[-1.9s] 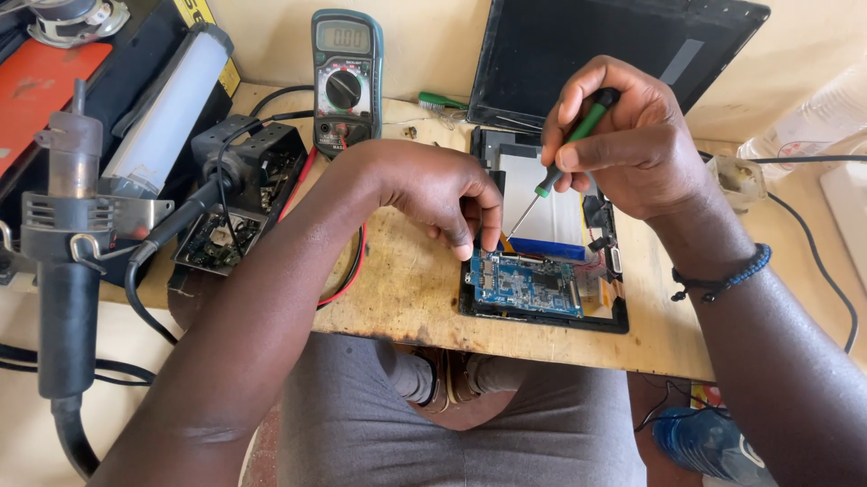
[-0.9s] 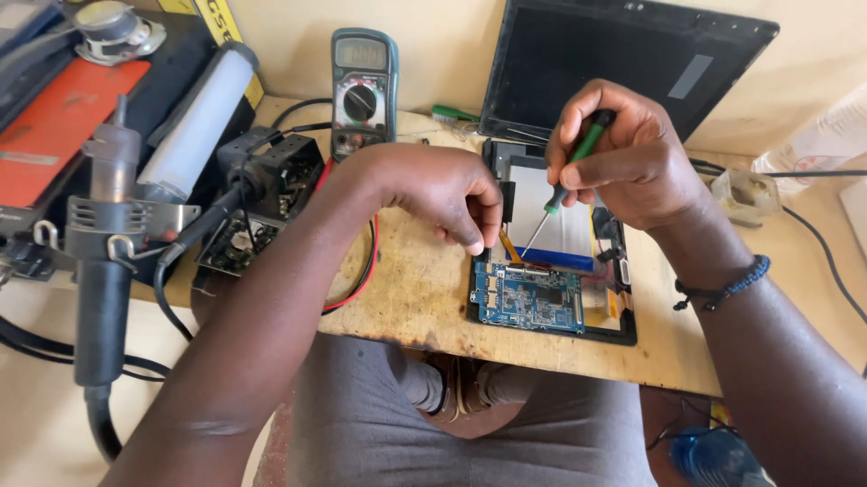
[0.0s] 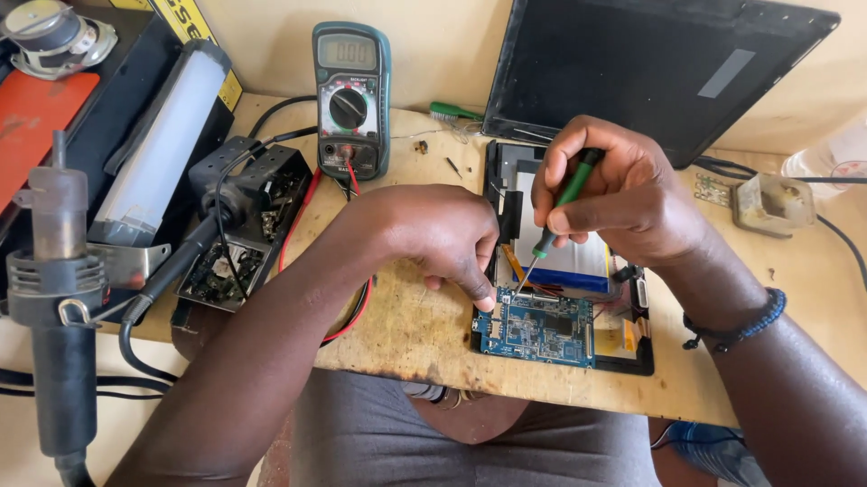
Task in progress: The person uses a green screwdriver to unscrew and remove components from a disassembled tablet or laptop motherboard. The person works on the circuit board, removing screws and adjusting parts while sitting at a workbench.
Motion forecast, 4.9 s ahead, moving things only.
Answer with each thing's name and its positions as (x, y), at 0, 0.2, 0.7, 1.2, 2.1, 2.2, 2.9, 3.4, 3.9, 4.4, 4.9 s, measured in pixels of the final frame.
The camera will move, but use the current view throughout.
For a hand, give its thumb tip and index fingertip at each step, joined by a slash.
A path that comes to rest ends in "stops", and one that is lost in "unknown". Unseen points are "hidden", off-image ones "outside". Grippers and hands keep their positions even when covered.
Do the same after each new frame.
green and black screwdriver: (559, 211) (554, 217) (576, 208) (567, 217) (556, 234) (549, 244) (534, 269) (529, 276) (523, 286) (522, 276) (529, 267)
left hand: (490, 311)/(459, 294) (491, 311)/(449, 293) (499, 320)/(515, 288) (494, 311)/(518, 289) (491, 309)/(504, 292) (492, 311)/(503, 297) (472, 302)/(493, 290) (483, 305)/(485, 290) (480, 309)/(495, 292) (477, 305)/(494, 289) (476, 302)/(498, 285)
right hand: (550, 220)/(554, 182) (544, 232)/(547, 190) (568, 219)/(577, 176) (558, 232)/(566, 187) (536, 254)/(547, 213) (528, 263)/(541, 228) (506, 282)/(508, 282) (497, 296)/(501, 281) (493, 300)/(496, 297) (498, 296)/(499, 278) (511, 287)/(518, 267)

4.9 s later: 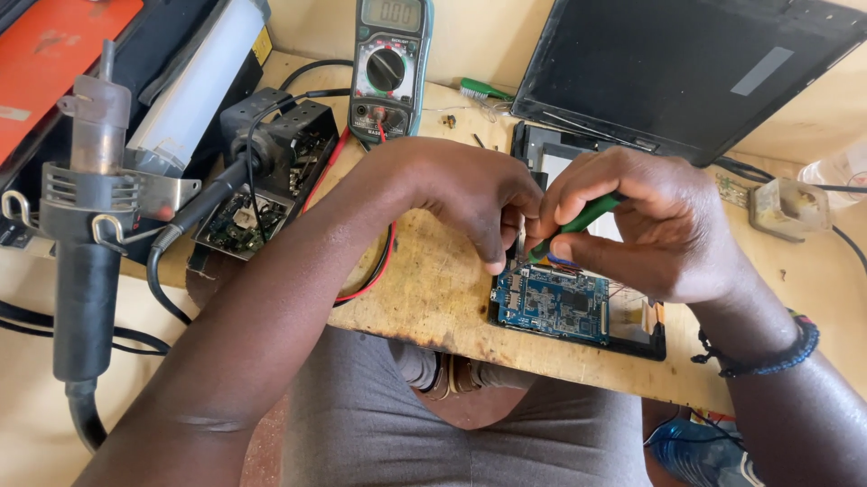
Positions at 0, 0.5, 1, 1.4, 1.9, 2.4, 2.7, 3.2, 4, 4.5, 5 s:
green and black screwdriver: (572, 226) (597, 198) (602, 192) (606, 187) (604, 189) (604, 191) (616, 180) (628, 164) (614, 175) (628, 155) (640, 143)
left hand: (501, 270)/(523, 256) (501, 268)/(528, 259) (514, 264)/(523, 256) (522, 264)/(526, 254) (505, 259)/(524, 255) (518, 248)/(527, 243) (526, 228)/(546, 223) (530, 218)/(531, 221) (531, 229)/(531, 223) (542, 209)/(535, 211) (550, 197)/(539, 200)
right hand: (549, 246)/(561, 224) (575, 212)/(602, 186) (582, 200)/(614, 174) (585, 196)/(620, 170) (582, 199)/(614, 174) (578, 203)/(608, 184) (591, 188)/(632, 167) (603, 166)/(642, 149) (586, 178)/(621, 162) (600, 155)/(643, 140) (611, 135)/(658, 124)

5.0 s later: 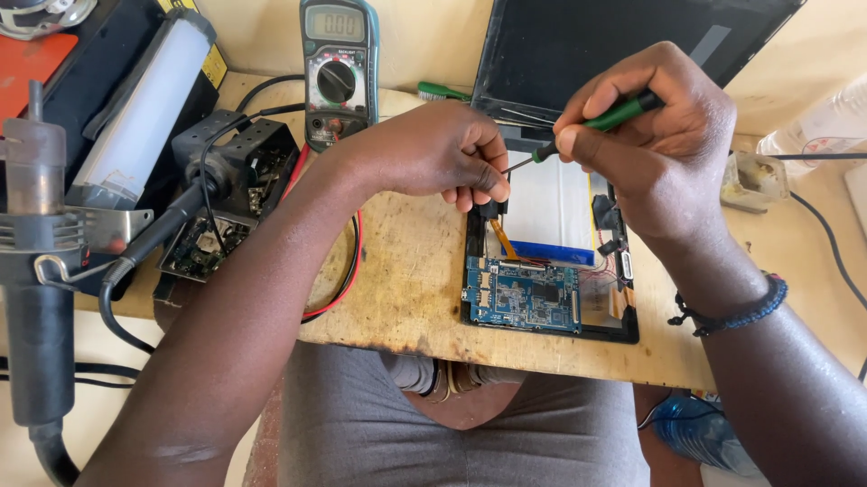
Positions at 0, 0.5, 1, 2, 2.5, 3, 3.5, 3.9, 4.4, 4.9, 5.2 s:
green and black screwdriver: (581, 131) (583, 132) (582, 134) (578, 137) (575, 141) (577, 141) (578, 142) (580, 141) (650, 143) (641, 178) (635, 186)
left hand: (508, 191)/(498, 195) (508, 197)/(494, 197) (507, 197)/(496, 193) (507, 213)/(494, 198) (501, 201)/(497, 199) (504, 200)/(503, 197) (495, 198)/(511, 185) (498, 202)/(502, 200) (521, 260)/(529, 237) (511, 319)/(542, 282) (512, 319)/(540, 282)
right hand: (554, 126)/(594, 111) (559, 128)/(600, 113) (555, 129)/(599, 118) (555, 130)/(595, 119) (554, 135)/(590, 124) (554, 137)/(590, 126) (555, 136)/(592, 125) (559, 132)/(597, 121) (628, 146)/(674, 115) (623, 189)/(652, 157) (622, 200)/(650, 164)

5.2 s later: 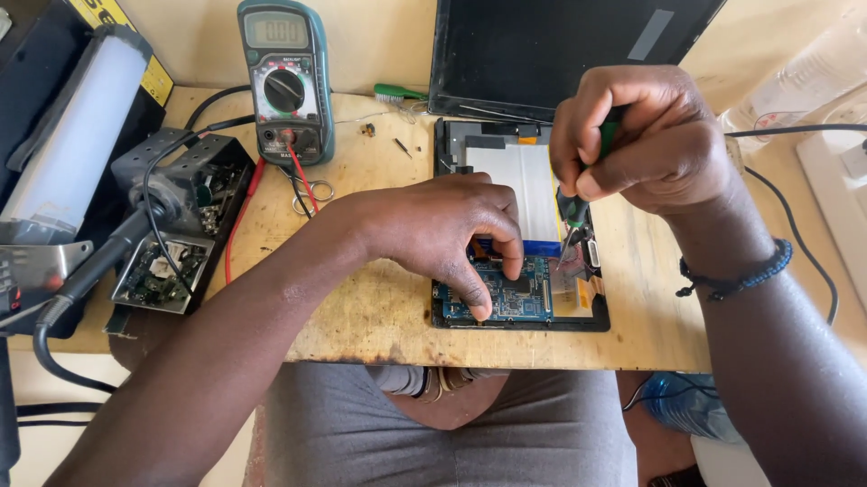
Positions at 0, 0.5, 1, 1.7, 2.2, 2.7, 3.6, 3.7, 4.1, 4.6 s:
green and black screwdriver: (588, 179) (585, 188) (580, 198) (566, 216) (566, 228) (568, 247) (572, 273) stops
left hand: (482, 320)/(508, 280) (481, 320)/(508, 278) (485, 324)/(523, 282) (485, 324)/(524, 285) (485, 324)/(523, 286) (490, 327)/(528, 286) (485, 326)/(519, 287) (485, 326)/(515, 286) (486, 325)/(523, 287) (489, 328)/(500, 284)
right hand: (577, 193)/(600, 155) (571, 201)/(593, 164) (568, 209)/(586, 176) (554, 231)/(567, 206) (551, 241)/(570, 225) (551, 269)/(574, 270) (548, 279)/(575, 305) (545, 278)/(576, 304) (547, 286)/(563, 302) (540, 302)/(533, 295)

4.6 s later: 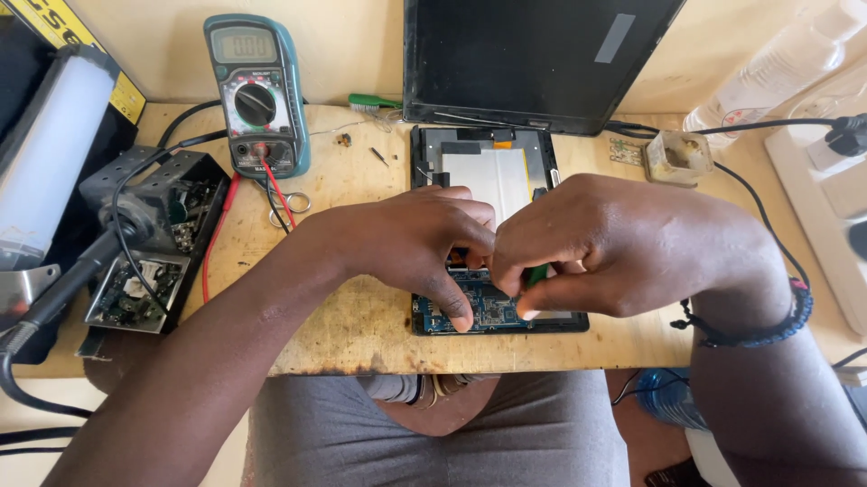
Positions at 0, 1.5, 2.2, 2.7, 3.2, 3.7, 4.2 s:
left hand: (466, 334)/(477, 288) (465, 333)/(480, 284) (467, 332)/(498, 284) (466, 333)/(493, 288) (472, 334)/(459, 279) (468, 335)/(462, 276) (465, 334)/(481, 290)
right hand: (508, 306)/(502, 299) (524, 289)/(506, 292) (511, 309)/(500, 314) (520, 305)/(510, 313) (555, 317)/(566, 336) (533, 317)/(547, 326) (556, 315)/(553, 328)

